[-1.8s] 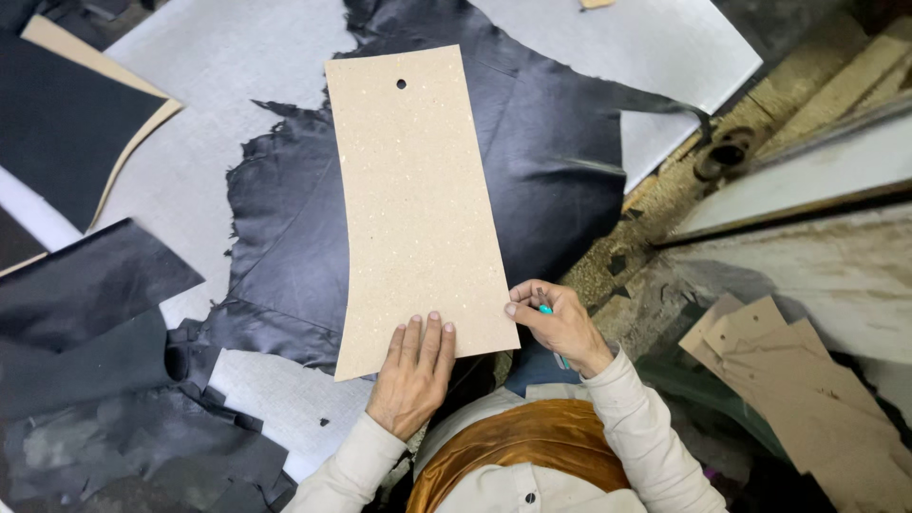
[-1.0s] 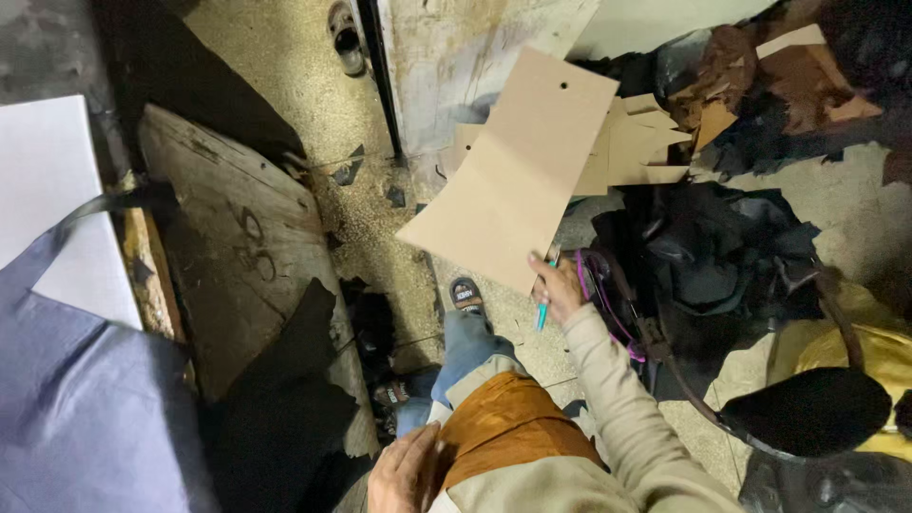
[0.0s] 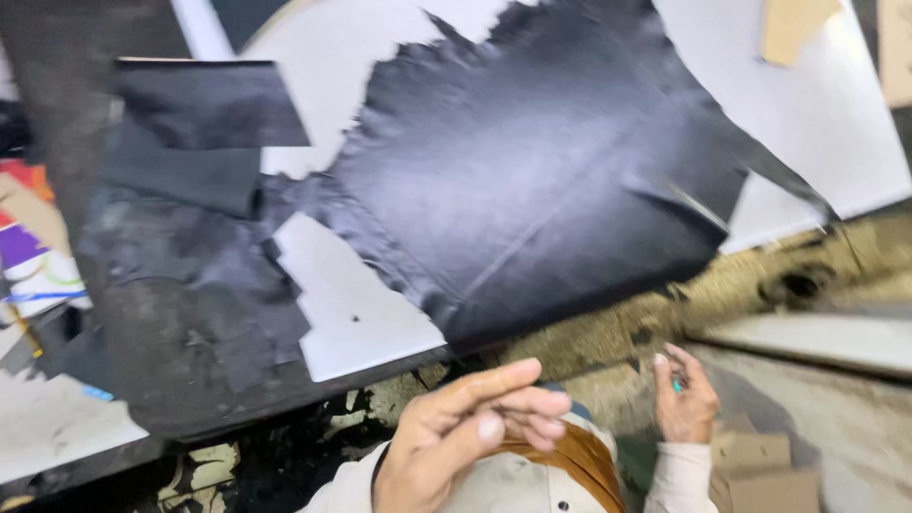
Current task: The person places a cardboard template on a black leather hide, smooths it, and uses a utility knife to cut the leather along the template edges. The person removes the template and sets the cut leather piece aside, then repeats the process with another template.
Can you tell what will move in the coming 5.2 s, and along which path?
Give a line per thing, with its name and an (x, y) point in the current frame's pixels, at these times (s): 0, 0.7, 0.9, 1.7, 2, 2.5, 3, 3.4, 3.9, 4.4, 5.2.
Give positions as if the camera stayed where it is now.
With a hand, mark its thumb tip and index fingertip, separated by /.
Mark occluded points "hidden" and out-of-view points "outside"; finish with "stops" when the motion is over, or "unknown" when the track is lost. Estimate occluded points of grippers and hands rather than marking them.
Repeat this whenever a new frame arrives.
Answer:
teal utility knife: (675, 383) (608, 291) (618, 283) (670, 235) (783, 37) (631, 81) (646, 92) (627, 101) (655, 91) (760, 52) (611, 145)
black leather hide: (527, 185) (527, 185) (527, 185) (527, 185) (527, 185) (527, 185) (527, 185) (576, 233) (580, 235) (567, 242) (588, 254)
long black leather panel: (200, 128) (203, 145) (212, 143) (485, 297) (502, 198) (483, 168) (488, 175) (486, 182) (489, 174) (569, 123) (499, 186)
long black leather panel: hidden hidden hidden hidden hidden hidden hidden (595, 43) (610, 33) (533, 85) (454, 125)
left hand: (518, 408)/(539, 397) (285, 170)/(270, 133) (282, 141)/(287, 117) (380, 293)/(343, 254) (373, 222)/(347, 193) (373, 215)/(321, 181) (381, 207)/(347, 156) (384, 208)/(358, 155) (383, 200)/(353, 158) (377, 202)/(338, 168) (383, 174)/(374, 153)
right hand: (661, 358)/(671, 347) (574, 278)/(581, 287) (585, 279)/(587, 284) (636, 238)/(621, 221) (756, 4)/outside (600, 81)/(632, 47) (610, 100)/(651, 74) (594, 103)/(624, 77) (620, 85)/(638, 84) (713, 48)/(733, 57) (573, 141)/(588, 134)

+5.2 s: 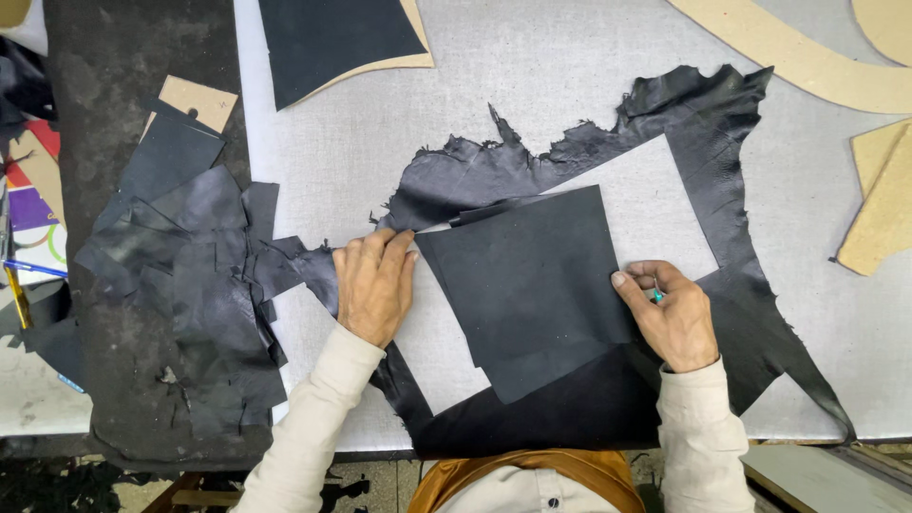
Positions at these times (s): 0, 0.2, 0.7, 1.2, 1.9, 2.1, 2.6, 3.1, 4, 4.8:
teal utility knife: (656, 295) (648, 291) (664, 303) (774, 363) (650, 244) (672, 198) outside outside (777, 344) (806, 300)
black leather hide: (598, 399) (603, 398) (615, 405) (489, 171) (489, 171) (489, 171) (489, 171) (489, 171) (489, 171) (626, 374)
long black leather panel: (527, 292) (529, 291) (543, 304) (710, 247) (534, 261) (507, 179) outside outside outside hidden
long black leather panel: (499, 212) (493, 212) (494, 218) (701, 247) (534, 261) (507, 170) outside outside outside hidden
left hand: (413, 255)/(409, 232) (450, 270)/(437, 242) (431, 243)/(418, 212) (582, 374)/(573, 265) (464, 298)/(477, 269) (423, 222)/(447, 163) outside outside (468, 310)/(445, 271) (451, 414)/(438, 408)
right hand: (618, 278)/(634, 270) (608, 282)/(621, 273) (622, 301)/(620, 289) (756, 350)/(753, 311) (631, 261)/(595, 238) (649, 207)/(593, 163) outside outside (760, 318)/(798, 283) (784, 279)/(804, 277)

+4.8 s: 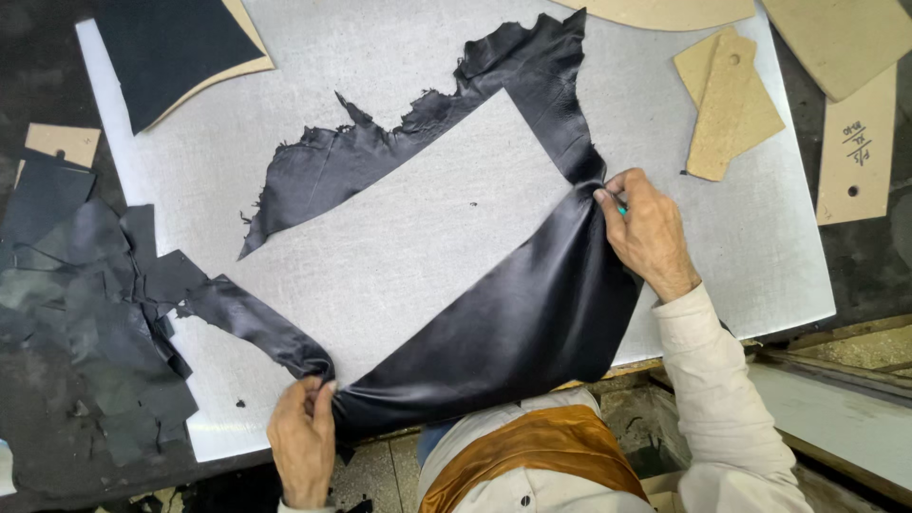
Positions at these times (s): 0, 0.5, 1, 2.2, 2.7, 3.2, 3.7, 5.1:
teal utility knife: (621, 208) (631, 189) (618, 230) (678, 230) (631, 245) (625, 253) (687, 281) (830, 219)
black leather hide: (513, 321) (438, 274) (417, 280) (436, 270) (436, 266) (429, 269) (439, 257) (437, 269)
left hand: (332, 384)/(323, 382) (275, 201)/(266, 195) (293, 282)/(255, 243) (667, 300)/(639, 212) (500, 284)/(444, 219) (339, 269)/(255, 233) (395, 313)/(321, 259) (688, 292)/(654, 204)
right hand: (598, 192)/(615, 187) (614, 171)/(633, 162) (596, 216)/(614, 217) (651, 209)/(660, 187) (554, 237)/(579, 179) (553, 259)/(589, 190) (604, 271)/(647, 212) (811, 204)/(834, 169)

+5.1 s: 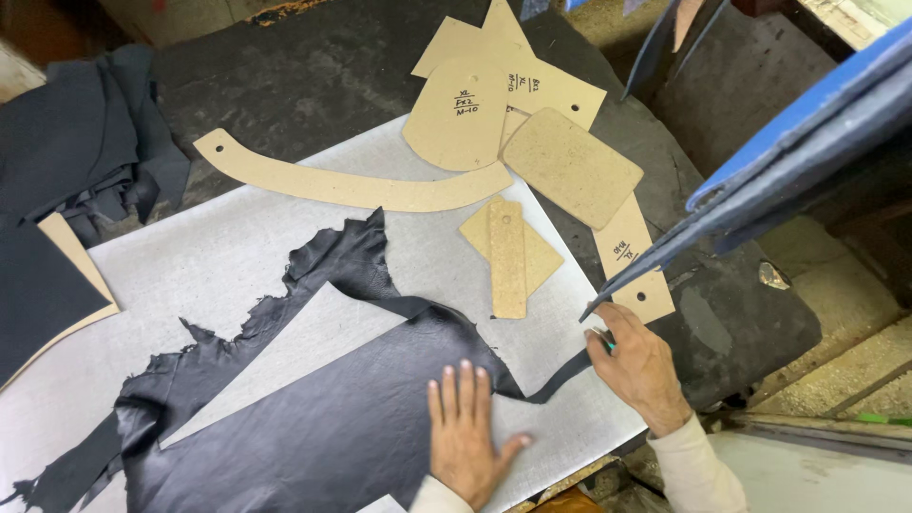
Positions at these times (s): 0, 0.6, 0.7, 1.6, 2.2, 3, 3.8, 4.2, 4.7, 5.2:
teal utility knife: (608, 343) (526, 310) (523, 314) (399, 475) (438, 405) (428, 416) (316, 468) outside outside outside
small flared black leather piece: (36, 292) (36, 292) (36, 292) (36, 292) (36, 292) (36, 292) (36, 292) outside hidden hidden
left hand: (535, 434)/(476, 367) outside/(637, 503) outside/(624, 479) (315, 505)/(254, 467) (374, 485)/(314, 430) outside/(500, 504) outside outside unknown
right hand: (591, 334)/(595, 304) (503, 305)/(507, 286) (503, 310)/(508, 294) (351, 480)/(350, 435) (419, 395)/(423, 357) (404, 408)/(402, 372) (290, 472)/(298, 423) outside/(291, 484) outside/(332, 494) outside/(348, 485)

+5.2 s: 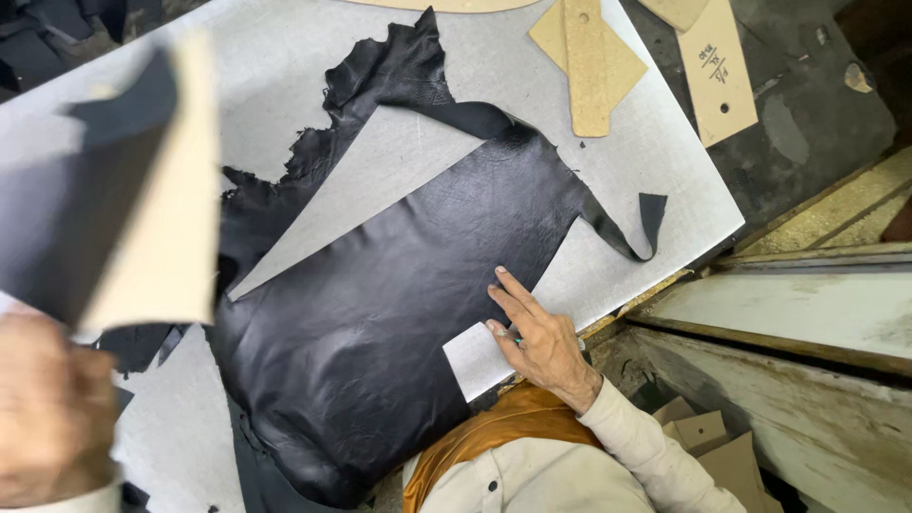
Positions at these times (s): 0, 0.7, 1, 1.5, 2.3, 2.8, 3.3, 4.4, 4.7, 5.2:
teal utility knife: (522, 341) (540, 297) (540, 306) (576, 287) (601, 258) (499, 141) (553, 104) (606, 233) (593, 227) (594, 225)
black leather hide: (413, 292) (413, 292) (413, 292) (413, 292) (413, 292) (393, 321) (404, 285) (395, 294) stops
small flared cardboard template: hidden (414, 304) (418, 311) (463, 252) (471, 246) (472, 234) (475, 223) (485, 239) (473, 236) (475, 235)
small flared black leather piece: hidden (254, 362) (262, 379) stops
right hand: (492, 325)/(494, 290) (516, 288)/(506, 262) (499, 311)/(489, 277) (556, 285)/(550, 244) (569, 248)/(566, 212) (479, 151)/(485, 130) (513, 122)/(509, 103) (578, 231)/(576, 214) (569, 228)/(567, 214) (572, 224)/(571, 213)

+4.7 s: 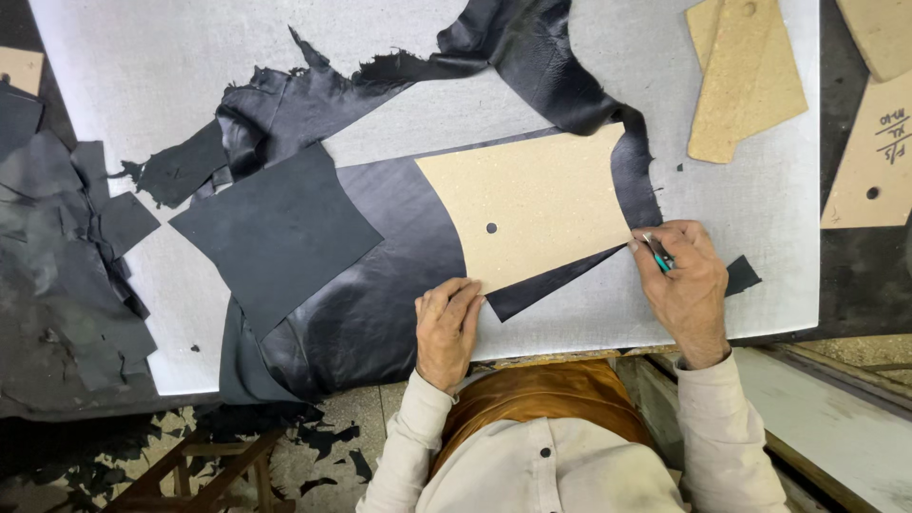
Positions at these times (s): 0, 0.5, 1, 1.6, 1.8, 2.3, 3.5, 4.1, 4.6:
teal utility knife: (660, 258) (662, 257) (661, 246) (673, 268) (587, 283) (548, 282) (626, 111) (490, 107) (587, 117)
small flared cardboard template: (530, 204) (533, 205) (526, 208) (523, 217) (519, 200) (530, 203) (518, 201) (517, 198) (504, 196)
left hand: (481, 299)/(476, 281) (473, 304)/(474, 291) (478, 305)/(477, 295) (457, 274)/(457, 249) (470, 252)/(500, 204) (496, 217)/(550, 184) (485, 221)/(535, 183) (471, 228)/(513, 195) (468, 244)/(509, 200)
right hand: (634, 244)/(641, 230) (640, 244)/(646, 231) (637, 241)/(652, 230) (660, 272)/(668, 241) (585, 290)/(578, 271) (489, 315)/(477, 300) (607, 103)/(614, 91) (427, 146)/(409, 129) (508, 138)/(494, 116)

